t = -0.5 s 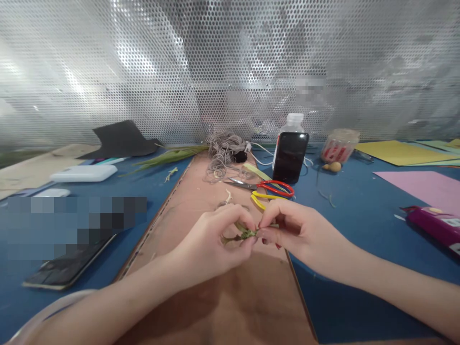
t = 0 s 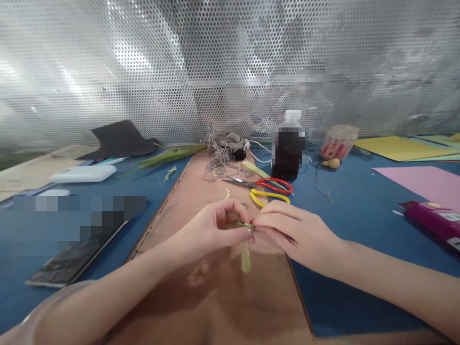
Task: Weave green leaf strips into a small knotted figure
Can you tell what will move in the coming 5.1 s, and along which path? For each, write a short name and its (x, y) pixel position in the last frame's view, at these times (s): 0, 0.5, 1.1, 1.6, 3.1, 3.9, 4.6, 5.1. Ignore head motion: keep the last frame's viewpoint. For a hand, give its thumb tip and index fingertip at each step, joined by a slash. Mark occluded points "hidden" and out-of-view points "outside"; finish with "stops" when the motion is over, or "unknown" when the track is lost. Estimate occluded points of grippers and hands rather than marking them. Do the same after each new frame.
left hand: (256, 233)/(250, 226) (255, 234)/(252, 230) (255, 236)/(255, 233) (260, 242)/(257, 222) (252, 241)/(255, 226) (259, 241)/(263, 235) (255, 234)/(253, 230) (259, 236)/(255, 236)
right hand: (265, 224)/(254, 227) (266, 239)/(256, 233) (282, 253)/(257, 241) (288, 253)/(261, 242) (277, 245)/(263, 238) (274, 248)/(260, 243) (266, 233)/(261, 235) (267, 237)/(261, 244)

